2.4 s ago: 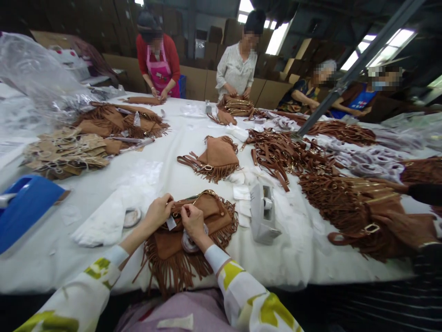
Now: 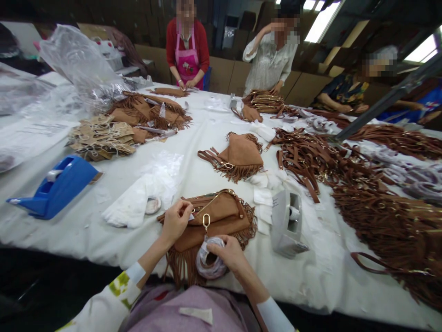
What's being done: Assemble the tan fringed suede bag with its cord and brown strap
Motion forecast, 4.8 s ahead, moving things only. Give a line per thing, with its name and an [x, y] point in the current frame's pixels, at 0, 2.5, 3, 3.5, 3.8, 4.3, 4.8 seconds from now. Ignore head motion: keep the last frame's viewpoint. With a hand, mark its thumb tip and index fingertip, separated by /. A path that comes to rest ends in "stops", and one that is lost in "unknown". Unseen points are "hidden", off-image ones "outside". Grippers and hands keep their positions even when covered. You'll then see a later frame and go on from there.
tan fringed suede bag: [207, 226] [234, 282] [228, 244] [222, 240] [221, 239] [222, 243] [215, 237]
coiled cord in white wrapping: [211, 259] hidden hidden [223, 231] stops
left hand: [192, 206]/[193, 208] [231, 232]/[232, 232] [221, 206]/[223, 208] [222, 205]/[220, 209] [220, 201]/[219, 204] [245, 225]/[247, 221] [260, 246]/[266, 242]
right hand: [209, 242]/[211, 237] [213, 272]/[207, 266] unknown

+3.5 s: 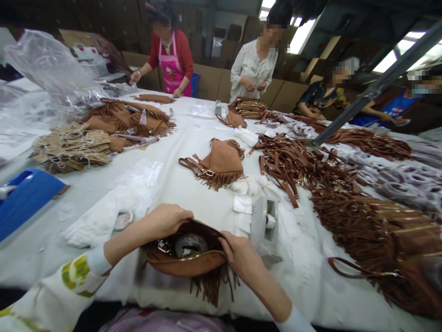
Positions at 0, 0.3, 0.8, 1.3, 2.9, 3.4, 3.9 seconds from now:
tan fringed suede bag: [188, 256] [186, 256] [181, 261] [173, 255] [201, 239] [188, 235] [178, 235]
left hand: [190, 217]/[191, 221] [189, 213]/[190, 216] [206, 240]/[211, 235] [221, 262]/[229, 257] [176, 219]/[173, 222] [138, 222]/[134, 228] [136, 227]/[137, 230]
right hand: [225, 235]/[224, 234] [229, 249]/[225, 253] [232, 258]/[232, 268] [233, 265]/[225, 259] [253, 230]/[252, 234] [248, 231]/[247, 233] [175, 251]/[181, 216]

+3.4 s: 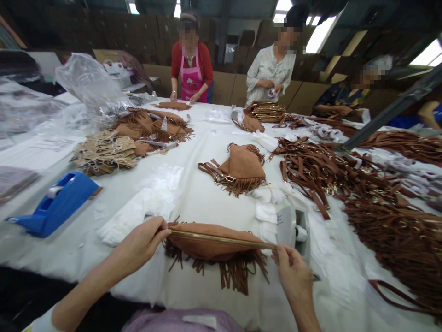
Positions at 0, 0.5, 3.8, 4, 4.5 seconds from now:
tan fringed suede bag: [215, 245] [208, 245] [206, 255] [209, 254] [202, 254]
brown strap with gold clasp: hidden hidden [352, 209] [342, 215] [219, 232]
left hand: [169, 229]/[164, 235] [168, 235]/[167, 237] [181, 216]/[180, 219] stops
right hand: [278, 244]/[275, 246] [205, 262]/[210, 225] [360, 198]/[356, 200] [343, 189]/[330, 190] [216, 230]/[217, 226]

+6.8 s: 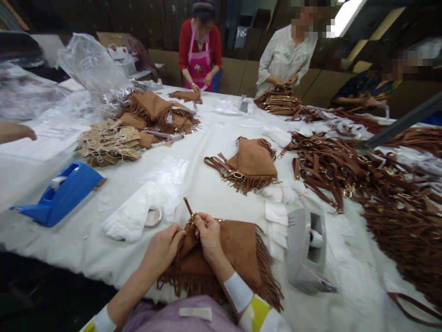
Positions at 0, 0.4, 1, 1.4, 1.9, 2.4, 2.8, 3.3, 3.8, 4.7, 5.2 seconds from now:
tan fringed suede bag: [224, 255] [223, 256] [219, 254] [217, 256] [215, 270] [221, 286] [221, 282] [219, 281] [226, 279] [228, 276] [227, 275]
brown strap with gold clasp: [182, 248] [193, 235] [188, 234] [185, 232] [185, 247] [195, 263] [200, 261] [200, 264] [221, 262] [206, 255] [203, 261]
left hand: [184, 230]/[183, 236] [189, 224]/[187, 234] [183, 229]/[184, 232] [180, 224]/[180, 233] [185, 235]/[186, 238] [192, 255]/[197, 255] [195, 257]/[198, 248] [185, 254]/[186, 255] [211, 250]/[217, 251] [200, 250]/[204, 252] [198, 253]/[204, 254]
right hand: [196, 215]/[195, 215] [196, 216]/[195, 216] [190, 217]/[190, 217] [187, 215]/[187, 215] [185, 227]/[188, 221] [191, 249]/[191, 244] [200, 248]/[202, 237] [199, 248]/[201, 238] [222, 242]/[222, 233] [206, 249]/[202, 244] [202, 257]/[200, 244]

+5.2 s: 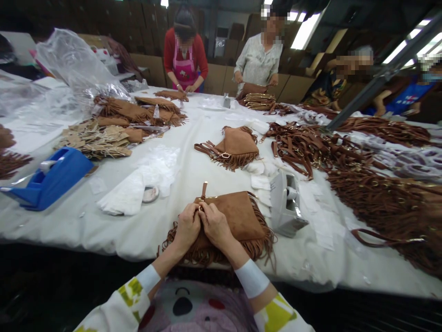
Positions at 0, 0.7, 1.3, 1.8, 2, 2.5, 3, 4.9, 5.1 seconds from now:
tan fringed suede bag: [224, 223] [224, 223] [224, 223] [225, 223] [224, 222] [224, 224] [219, 230] [215, 231] [215, 231]
brown strap with gold clasp: [202, 216] [206, 214] [202, 218] hidden hidden hidden [235, 246] [227, 237] [226, 241]
right hand: [202, 211]/[199, 204] [207, 212]/[204, 199] [205, 213]/[200, 203] [206, 217]/[199, 203] [204, 219]/[198, 203] [206, 225]/[198, 204] [211, 211]/[205, 200] stops

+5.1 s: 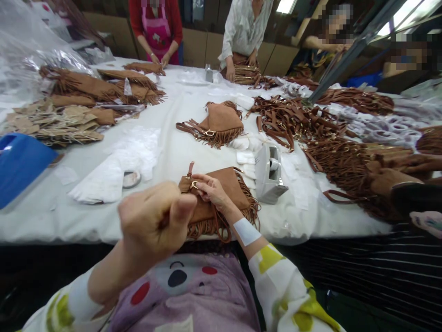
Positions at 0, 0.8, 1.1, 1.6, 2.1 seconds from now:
tan fringed suede bag: [214, 198] [208, 198] [206, 197] [212, 187] [213, 168]
brown strap with gold clasp: [214, 212] [214, 213] [212, 212] [212, 208] [185, 188]
left hand: [191, 196]/[164, 227] [191, 182]/[192, 191] [191, 181]/[193, 190] [194, 180]/[196, 193] [187, 168]/[187, 188]
right hand: [195, 183]/[191, 177] [195, 180]/[190, 176] [194, 181]/[190, 177] [197, 180]/[192, 177] [181, 195]/[185, 164]

